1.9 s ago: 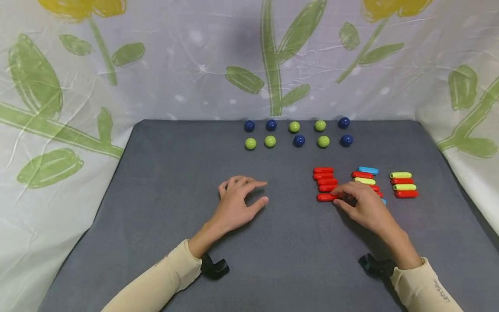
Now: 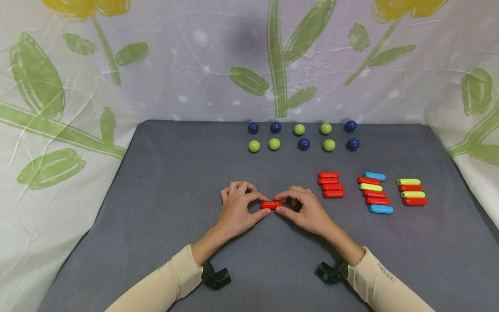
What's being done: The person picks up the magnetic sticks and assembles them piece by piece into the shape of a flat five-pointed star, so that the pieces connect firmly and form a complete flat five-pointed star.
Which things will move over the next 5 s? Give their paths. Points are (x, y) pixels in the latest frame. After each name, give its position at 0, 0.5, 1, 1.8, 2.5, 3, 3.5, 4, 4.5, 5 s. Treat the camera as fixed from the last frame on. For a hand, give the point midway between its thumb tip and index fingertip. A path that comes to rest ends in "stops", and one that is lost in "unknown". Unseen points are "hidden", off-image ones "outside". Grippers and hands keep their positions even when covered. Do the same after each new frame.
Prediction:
red magnetic stick: (271, 205) (258, 194) (256, 192) (254, 192) (253, 188) (250, 189) (250, 189) (249, 188) (248, 189) (239, 182)
green magnetic ball: (274, 144) (274, 144) (274, 144) (240, 168) (269, 181) (264, 195) (263, 195) (263, 193) (263, 192) (253, 182)
left hand: (263, 205) (251, 195) (248, 193) (247, 193) (245, 189) (247, 189) (249, 189) (248, 188) (247, 188) (236, 181)
right hand: (269, 203) (273, 166) (268, 143) (237, 164) (260, 181) (259, 193) (266, 177) (266, 177) (275, 168) (260, 153)

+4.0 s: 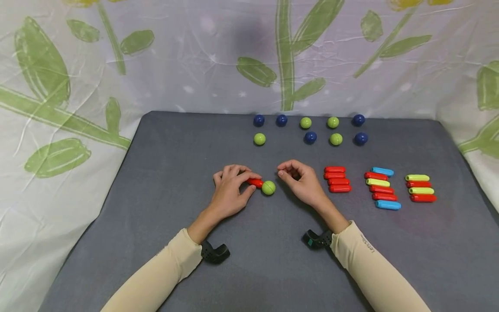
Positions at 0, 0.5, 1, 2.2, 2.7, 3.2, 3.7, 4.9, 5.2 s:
red magnetic stick: (255, 182) (254, 183) (244, 175) (246, 179) (251, 176) (247, 175) stops
red magnetic stick: (335, 169) (335, 169) (335, 169) (335, 169) (335, 169) (335, 169) (335, 169) (331, 167) (305, 168)
green magnetic ball: (268, 187) (269, 186) (258, 175) (257, 185) (237, 178) (234, 179) (230, 169) stops
green magnetic ball: (260, 139) (260, 139) (260, 139) (265, 162) (266, 164) (263, 173) (260, 175) stops
left hand: (253, 182) (252, 182) (242, 174) (246, 175) (242, 174) (242, 174) (242, 173) (246, 175) (247, 176)
right hand: (271, 171) (281, 162) (266, 147) (256, 162) (258, 164) (256, 173) (254, 174) (323, 165) (297, 168)

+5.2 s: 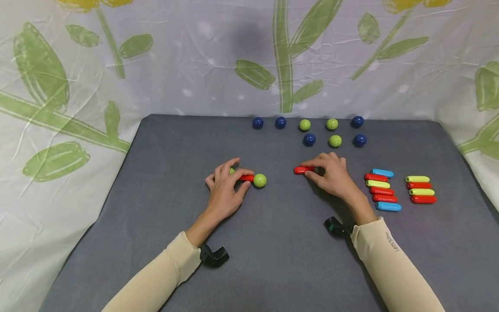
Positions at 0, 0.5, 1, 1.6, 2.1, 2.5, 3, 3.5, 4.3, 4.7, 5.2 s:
red magnetic stick: (246, 178) (248, 179) (244, 179) (235, 175) (233, 173) (229, 173) (226, 172) (224, 172) (228, 166) (230, 161) (231, 161)
red magnetic stick: (304, 170) (277, 182) (270, 186) (264, 191) (266, 190) (263, 187) (261, 185) (258, 182) (257, 182) stops
green magnetic ball: (232, 171) (234, 171) (233, 170) (227, 167) (225, 167) (220, 167) (218, 167) (215, 167) (221, 158) (226, 155) (228, 154)
green magnetic ball: (260, 180) (261, 183) (254, 185) (250, 190) (249, 189) (246, 187) (244, 185) (242, 183) (240, 174) stops
dark blue magnetic ball: (309, 140) (309, 140) (309, 140) (309, 140) (309, 140) (309, 140) (288, 153) (279, 176) (272, 184) (270, 189) (270, 191)
left hand: (246, 178) (248, 180) (244, 181) (255, 191) (255, 190) (253, 186) (251, 185) (249, 183) (250, 180) (253, 185) (253, 186)
right hand: (296, 170) (269, 183) (263, 187) (263, 184) (296, 148) (302, 135) (280, 152) (272, 176) (267, 186) (293, 170) (322, 172)

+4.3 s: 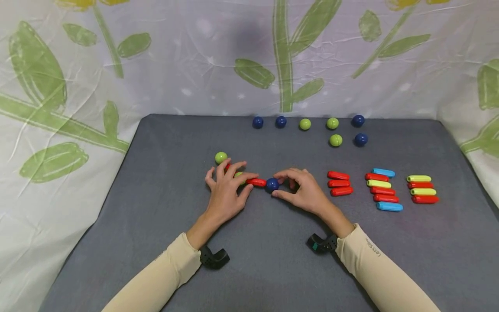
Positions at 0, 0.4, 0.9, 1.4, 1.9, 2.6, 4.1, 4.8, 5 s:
red magnetic stick: (228, 166) (229, 161) (231, 160) (232, 160) (231, 163) (246, 184) (282, 214) (283, 210) (283, 210)
red magnetic stick: (257, 182) (256, 184) (255, 185) (256, 185) (257, 184) (275, 180) (296, 199) (297, 195) (297, 195)
red magnetic stick: (338, 175) (336, 174) (333, 172) (294, 184) (287, 180) (292, 160) (280, 173) (281, 167) (280, 168)
green magnetic ball: (221, 158) (225, 155) (228, 154) (229, 153) (225, 157) hidden (264, 216) (264, 210) (265, 210)
green magnetic ball: (239, 174) (240, 175) (240, 174) (241, 174) (243, 181) (261, 187) (300, 212) stops
dark blue magnetic ball: (272, 185) (270, 190) (270, 191) (269, 192) (273, 187) (290, 172) (294, 178) (295, 174) (296, 174)
dark blue magnetic ball: (258, 122) (258, 122) (258, 122) (258, 122) (258, 122) (258, 122) (258, 122) (266, 137) (266, 160)
left hand: (250, 180) (253, 185) (253, 186) (253, 186) (252, 181) (247, 181) (246, 133) (258, 136) (258, 157)
right hand: (267, 186) (293, 170) (323, 172) (284, 185) (279, 177) (283, 170) (273, 175) (274, 170) (274, 170)

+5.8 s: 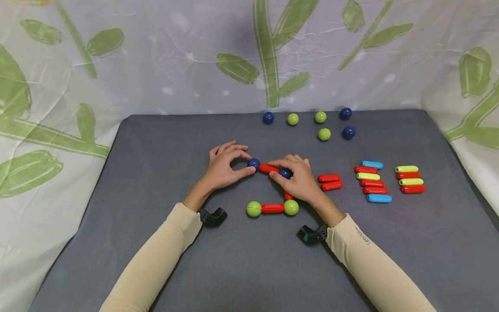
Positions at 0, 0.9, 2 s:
red magnetic stick: (272, 209) (270, 207) (287, 249)
red magnetic stick: (288, 195) (287, 195) (301, 230)
red magnetic stick: (269, 169) (272, 168) (274, 207)
green magnetic ball: (253, 209) (251, 205) (267, 253)
green magnetic ball: (291, 207) (289, 209) (307, 246)
dark blue magnetic ball: (285, 173) (287, 173) (293, 207)
dark blue magnetic ball: (253, 164) (257, 163) (256, 207)
left hand: (247, 165) (241, 152) (289, 164)
right hand: (262, 170) (263, 171) (266, 208)

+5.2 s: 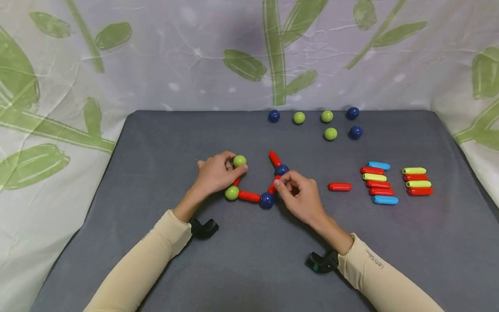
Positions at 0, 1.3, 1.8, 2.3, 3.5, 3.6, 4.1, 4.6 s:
red magnetic stick: (236, 180) (243, 170) (248, 173) (248, 173) (240, 165) (241, 165) (242, 166) (241, 170)
red magnetic stick: (249, 197) (231, 194) (235, 198) (236, 197) (237, 192) (236, 192) (235, 191) (247, 195)
red magnetic stick: (274, 186) (251, 205) (256, 209) (257, 209) (259, 198) (259, 198) (257, 199) (274, 187)
red magnetic stick: (274, 159) (279, 189) (284, 196) (285, 194) (282, 181) (282, 181) (282, 180) (279, 162)
red magnetic stick: (340, 186) (314, 175) (280, 175) (280, 175) (271, 162) (271, 162) (273, 164) (263, 155)
green magnetic ball: (239, 161) (259, 167) (264, 170) (263, 169) (255, 159) (255, 159) (257, 161) (249, 161)
green magnetic ball: (232, 192) (229, 173) (235, 175) (234, 175) (229, 172) (230, 172) (230, 170) hidden
dark blue magnetic ball: (267, 200) (232, 207) (236, 211) (237, 209) (241, 204) (240, 204) (238, 204) (263, 202)
dark blue magnetic ball: (281, 171) (269, 203) (274, 209) (275, 207) (276, 195) (275, 195) (274, 195) (284, 177)
green magnetic ball: (331, 133) (331, 133) (331, 133) (323, 138) (287, 163) (287, 163) (289, 167) (276, 148)
left hand: (237, 163) (246, 170) (251, 172) (250, 172) (242, 164) stops
right hand: (272, 181) (302, 175) (268, 173) (312, 136) (278, 176) (277, 178) (281, 167) (271, 174)

